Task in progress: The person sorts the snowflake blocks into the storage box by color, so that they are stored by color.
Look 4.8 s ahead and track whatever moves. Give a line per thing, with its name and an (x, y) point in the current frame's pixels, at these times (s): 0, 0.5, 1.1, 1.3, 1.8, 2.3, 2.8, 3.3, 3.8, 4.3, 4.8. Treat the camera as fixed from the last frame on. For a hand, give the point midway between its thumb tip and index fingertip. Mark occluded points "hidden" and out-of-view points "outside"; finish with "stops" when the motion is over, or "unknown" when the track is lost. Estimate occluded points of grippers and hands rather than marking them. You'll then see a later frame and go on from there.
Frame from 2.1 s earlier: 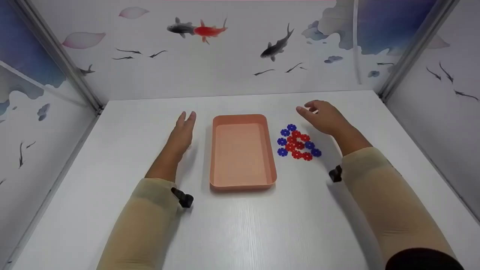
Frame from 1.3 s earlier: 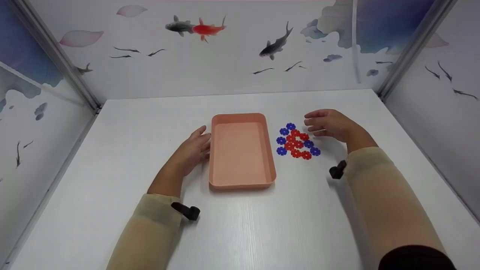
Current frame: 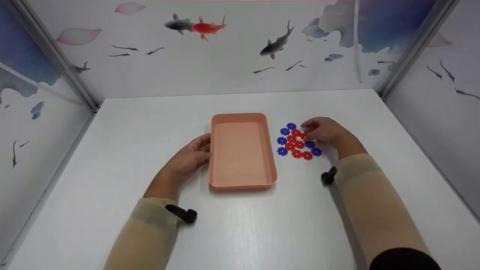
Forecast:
red snowflake block: (304, 137) (306, 135) (306, 130) (303, 128) (277, 123) (250, 118) (236, 113) (222, 116) (222, 127) stops
right hand: (305, 134) (305, 133) (309, 128) (306, 125) (281, 120) (255, 116) (241, 110) (229, 112) (230, 121) (230, 122) (229, 116)

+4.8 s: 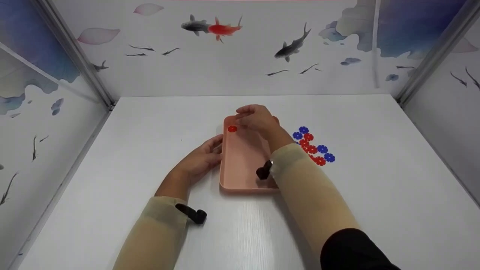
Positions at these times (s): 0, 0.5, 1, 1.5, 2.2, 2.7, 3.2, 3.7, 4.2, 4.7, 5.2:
red snowflake block: (308, 137) (308, 137) (308, 137) (308, 137) (308, 137) (308, 137) (309, 137) (311, 136) (309, 129) (294, 122) (267, 119)
right hand: (241, 118) (258, 107) (291, 112) (314, 118) (313, 132) (312, 134) (313, 135) (313, 137) (312, 127) (298, 118) (272, 114)

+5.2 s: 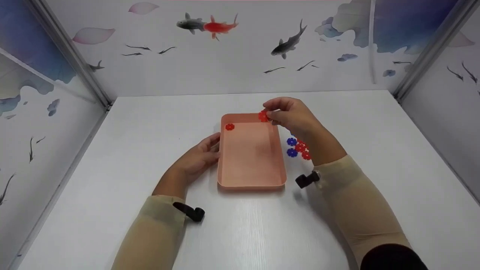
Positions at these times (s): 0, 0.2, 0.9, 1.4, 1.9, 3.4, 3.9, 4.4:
red snowflake block: (264, 116) (252, 114) (241, 115) (239, 125) stops
right hand: (269, 111) (257, 110) (246, 110) (245, 118) (248, 121) (264, 100) (299, 110) (312, 122)

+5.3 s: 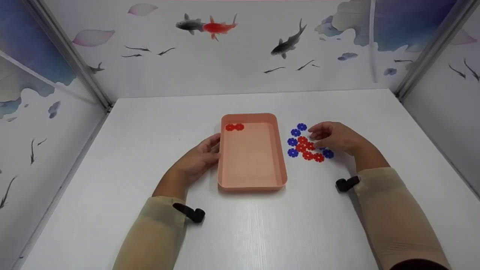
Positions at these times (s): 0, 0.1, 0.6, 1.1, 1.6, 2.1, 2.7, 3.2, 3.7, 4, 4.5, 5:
red snowflake block: (311, 146) (311, 146) (311, 146) (310, 145) (310, 145) (312, 144) (307, 132) (286, 123) (258, 114) (248, 114) (247, 120) (248, 127)
right hand: (313, 140) (313, 141) (312, 144) (312, 145) (312, 145) (313, 144) (310, 128) (289, 118) (263, 109) (253, 109) (253, 114) (254, 120)

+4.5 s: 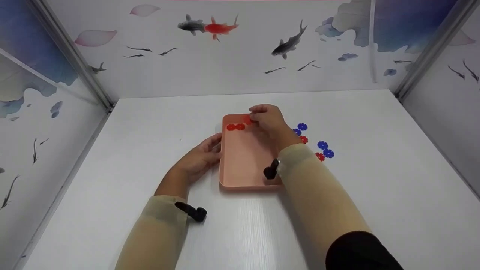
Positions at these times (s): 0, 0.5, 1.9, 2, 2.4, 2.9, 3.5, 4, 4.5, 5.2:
right hand: (254, 114) (255, 120) (253, 117) (253, 114) (258, 104) (291, 112) (320, 137) (323, 151) (320, 156) (320, 158)

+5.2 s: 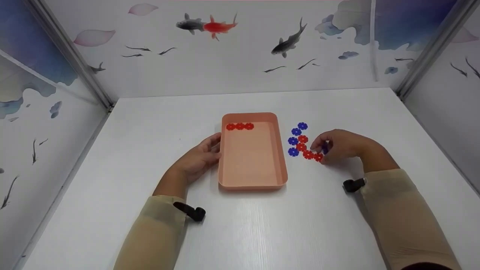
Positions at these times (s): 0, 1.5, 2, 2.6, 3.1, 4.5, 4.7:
red snowflake block: (318, 157) (321, 156) (303, 145) (275, 121) (261, 115) (260, 126) (260, 126)
right hand: (320, 158) (320, 156) (308, 144) (279, 118) (265, 109) (260, 115) (261, 113)

